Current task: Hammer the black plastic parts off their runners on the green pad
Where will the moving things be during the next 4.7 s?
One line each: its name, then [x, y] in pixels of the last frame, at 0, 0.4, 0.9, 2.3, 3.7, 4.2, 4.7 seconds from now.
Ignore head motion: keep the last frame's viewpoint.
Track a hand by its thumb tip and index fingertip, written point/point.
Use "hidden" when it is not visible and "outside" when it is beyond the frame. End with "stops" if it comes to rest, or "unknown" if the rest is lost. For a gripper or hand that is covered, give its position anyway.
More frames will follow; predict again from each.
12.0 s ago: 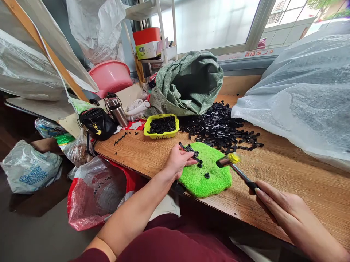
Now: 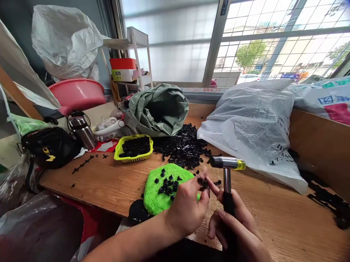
small mallet with yellow tip and black handle: [239, 195] [226, 194] [225, 195] [197, 181] [181, 171] [180, 170] [184, 171]
black plastic runner with parts: [205, 183] [203, 187] [193, 201] [162, 165] [161, 165] [160, 166] [158, 163]
left hand: [207, 191]/[212, 171] [208, 188]/[208, 176] [205, 208]/[206, 196] [162, 166]/[161, 164] [163, 166]/[160, 164] [163, 167]/[160, 165] [160, 166]/[158, 162]

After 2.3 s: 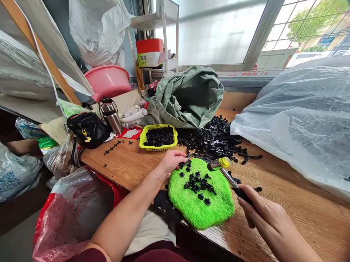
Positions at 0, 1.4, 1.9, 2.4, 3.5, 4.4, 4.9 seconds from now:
small mallet with yellow tip and black handle: [236, 187] [212, 170] [210, 169] [216, 171] [222, 178] [207, 177] [233, 185]
black plastic runner with parts: [189, 159] [187, 160] [187, 160] [185, 157] [188, 160] [186, 159] [173, 175]
left hand: [189, 161]/[187, 159] [190, 161]/[187, 158] [189, 162]/[187, 159] [187, 161]/[185, 156] [189, 163]/[184, 158] [190, 164]/[182, 155] [178, 168]/[177, 169]
right hand: [241, 196]/[234, 194] [218, 176]/[215, 179] [215, 174]/[215, 179] [219, 177]/[219, 181] [224, 184]/[222, 187] [214, 183]/[211, 185] [241, 196]/[233, 194]

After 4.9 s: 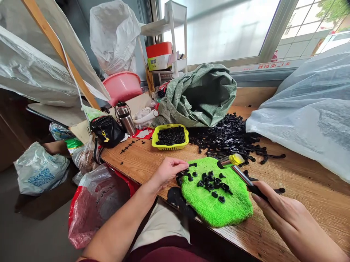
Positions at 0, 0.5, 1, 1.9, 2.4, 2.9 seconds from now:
small mallet with yellow tip and black handle: [249, 183] [244, 188] [225, 169] [244, 180] [272, 195] [268, 193]
black plastic runner with parts: [185, 172] [186, 177] [187, 176] [187, 161] [207, 159] [205, 159]
left hand: [190, 166]/[189, 167] [187, 171]/[190, 171] [187, 171]/[190, 172] [190, 163]/[193, 161] [212, 159]/[205, 158] [211, 161]/[204, 158]
right hand: [258, 194]/[250, 193] [252, 196]/[241, 185] [226, 180]/[225, 184] [245, 187]/[240, 191] [278, 204]/[267, 200] [276, 201]/[267, 200]

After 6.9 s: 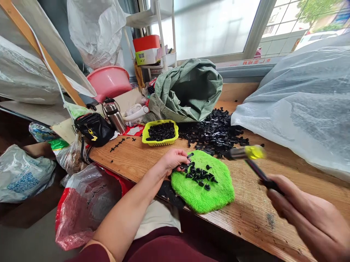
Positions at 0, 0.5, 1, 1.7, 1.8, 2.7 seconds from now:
small mallet with yellow tip and black handle: [264, 178] [217, 172] [216, 173] [210, 171] [214, 169] [225, 170]
black plastic runner with parts: [188, 165] [185, 166] [186, 164] [177, 161] [178, 161] [187, 153]
left hand: [189, 163]/[188, 159] [190, 164]/[188, 160] [190, 164]/[187, 160] [181, 162]/[175, 158] [180, 161]/[175, 158] [188, 153]/[182, 150]
right hand: [259, 189]/[252, 187] [225, 176]/[226, 182] [224, 179]/[222, 184] [217, 178]/[215, 181] [220, 175]/[217, 178] [229, 175]/[228, 181]

